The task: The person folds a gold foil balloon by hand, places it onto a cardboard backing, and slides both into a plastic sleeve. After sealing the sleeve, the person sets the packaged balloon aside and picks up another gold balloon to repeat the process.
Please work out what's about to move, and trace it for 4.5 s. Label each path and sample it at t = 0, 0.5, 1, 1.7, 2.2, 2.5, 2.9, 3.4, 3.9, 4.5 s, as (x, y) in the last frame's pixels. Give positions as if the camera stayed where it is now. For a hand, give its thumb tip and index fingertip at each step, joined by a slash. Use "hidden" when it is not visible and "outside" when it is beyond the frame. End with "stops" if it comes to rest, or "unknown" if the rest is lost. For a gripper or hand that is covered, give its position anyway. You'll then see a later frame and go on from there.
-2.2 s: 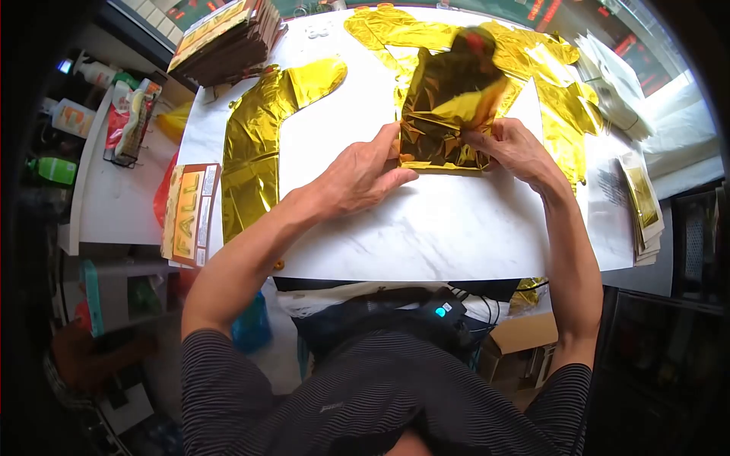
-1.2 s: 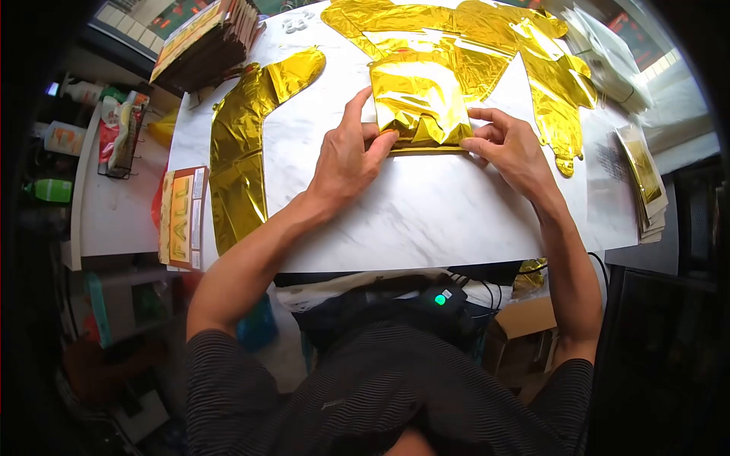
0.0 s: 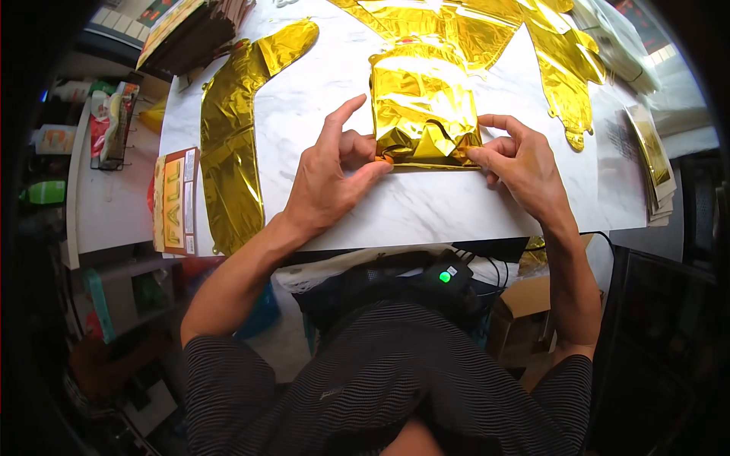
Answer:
left hand: (383, 167)/(361, 99) (380, 157)/(365, 103) (380, 159)/(359, 102) (380, 131)/(357, 94) (381, 106)/(363, 75) (380, 107)/(360, 73) (371, 101)/(347, 66) (411, 158)/(430, 107) stops
right hand: (472, 153)/(477, 128) (473, 154)/(478, 131) (474, 155)/(476, 131) (473, 155)/(475, 126) (475, 156)/(476, 126) (474, 155)/(475, 126) (475, 153)/(475, 127) (474, 153)/(474, 126) (472, 153)/(475, 127) (485, 139)/(485, 121)

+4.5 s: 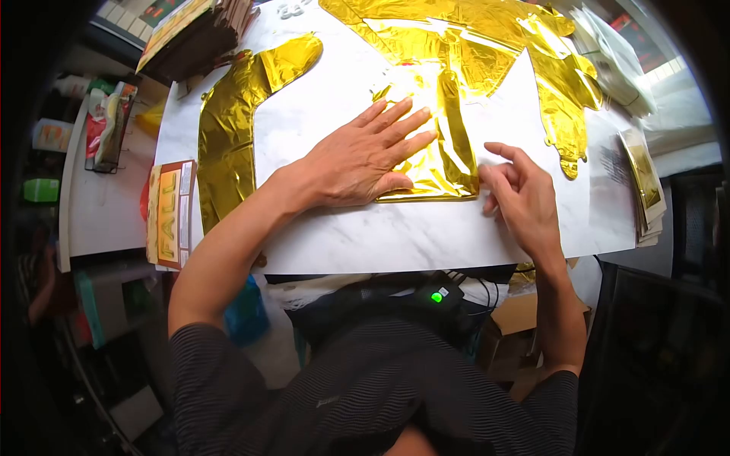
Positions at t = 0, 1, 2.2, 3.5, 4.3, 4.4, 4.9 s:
right hand: (483, 170)/(484, 151) (459, 105)/(472, 88) (453, 216)/(451, 163) (486, 180)/(477, 181) (474, 191)/(469, 196) (472, 197)/(467, 200) (478, 204)/(477, 181)

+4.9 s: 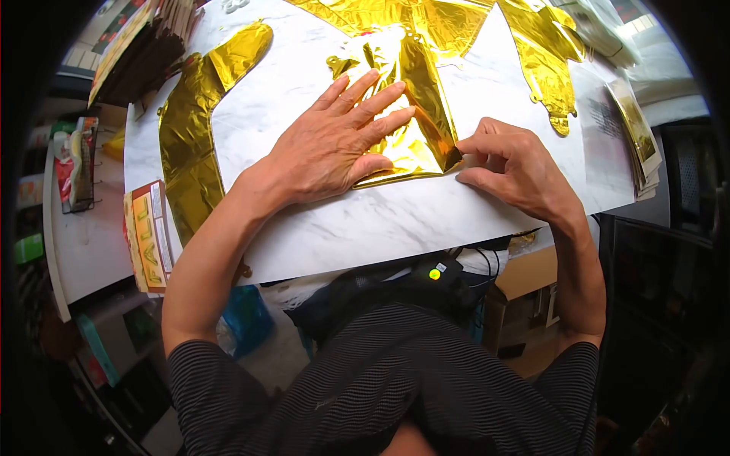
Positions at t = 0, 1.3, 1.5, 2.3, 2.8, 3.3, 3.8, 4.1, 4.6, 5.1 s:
folded gold foil balloon: (395, 112) (396, 111) (389, 108) (399, 106) (395, 105) (390, 99) (384, 105) (383, 110) (381, 112) (377, 113)
right hand: (466, 174)/(461, 150) (469, 157)/(473, 139) (450, 158)/(448, 114) (424, 74)/(440, 84) (418, 83)/(448, 95) (422, 72)/(443, 91) (412, 74)/(430, 92) (405, 85)/(426, 100) (414, 86)/(429, 92) (405, 143)/(398, 91)

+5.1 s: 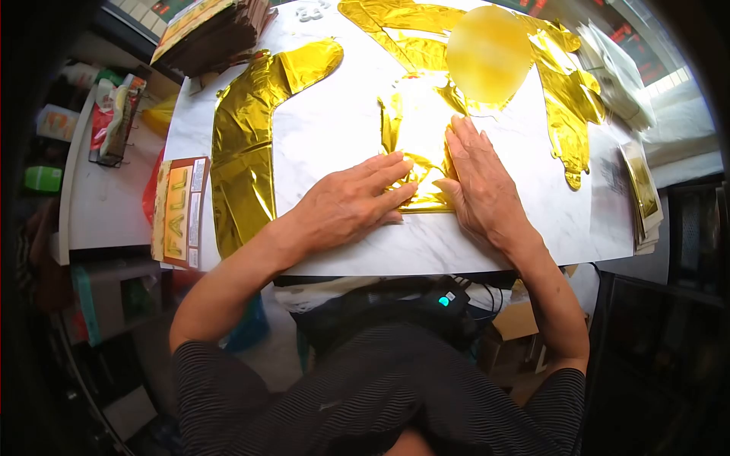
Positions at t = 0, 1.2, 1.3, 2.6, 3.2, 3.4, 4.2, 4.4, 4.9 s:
left hand: (398, 218)/(411, 187) (383, 143)/(374, 143) (387, 140)/(376, 141) (399, 148)/(381, 129) (400, 117)/(379, 100) (397, 118)/(378, 100) (387, 110)/(376, 94) (376, 100)/(367, 75) (420, 175)/(435, 112)
right hand: (446, 177)/(449, 132) (413, 184)/(424, 133) unknown

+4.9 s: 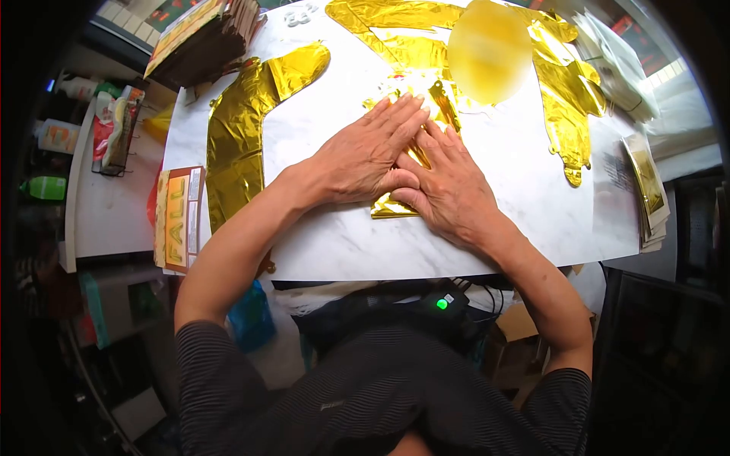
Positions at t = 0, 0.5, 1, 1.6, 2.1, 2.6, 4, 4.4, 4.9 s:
left hand: (409, 177)/(422, 111) (418, 184)/(423, 117) (420, 185)/(425, 116) (419, 184)/(426, 117) (418, 184)/(427, 118) (421, 182)/(435, 127) (409, 204)/(434, 130) (388, 227)/(435, 134) unknown
right hand: (394, 193)/(395, 154) (484, 106)/(482, 98) (458, 109)/(465, 123) (450, 118)/(464, 131) (450, 116)/(460, 125) (454, 107)/(460, 120) (440, 192)/(440, 139) unknown

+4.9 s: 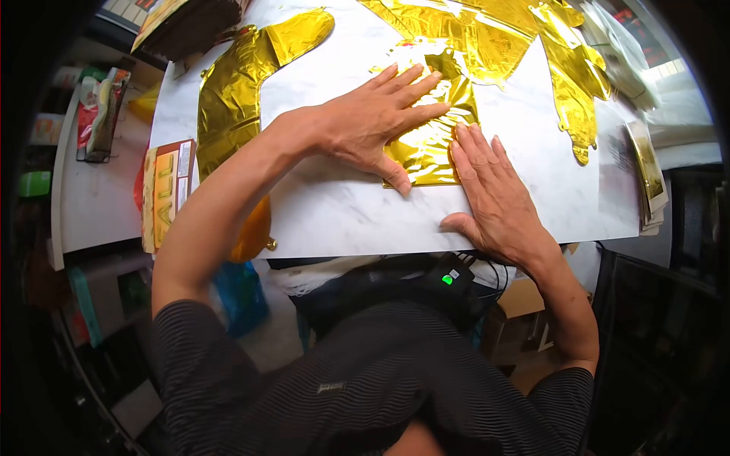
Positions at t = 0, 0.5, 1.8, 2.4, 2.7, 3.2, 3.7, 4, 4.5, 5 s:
folded gold foil balloon: (432, 119) (436, 116) (432, 102) (429, 132) (416, 221) (416, 231) stops
right hand: (441, 223)/(455, 143) (475, 91)/(480, 100) (481, 86)/(484, 106) (520, 134)/(496, 118) (474, 224)/(464, 217) (473, 232)/(463, 227) (478, 242)/(476, 235) (477, 252)/(471, 243) (471, 248)/(470, 242) (466, 257)/(464, 250)

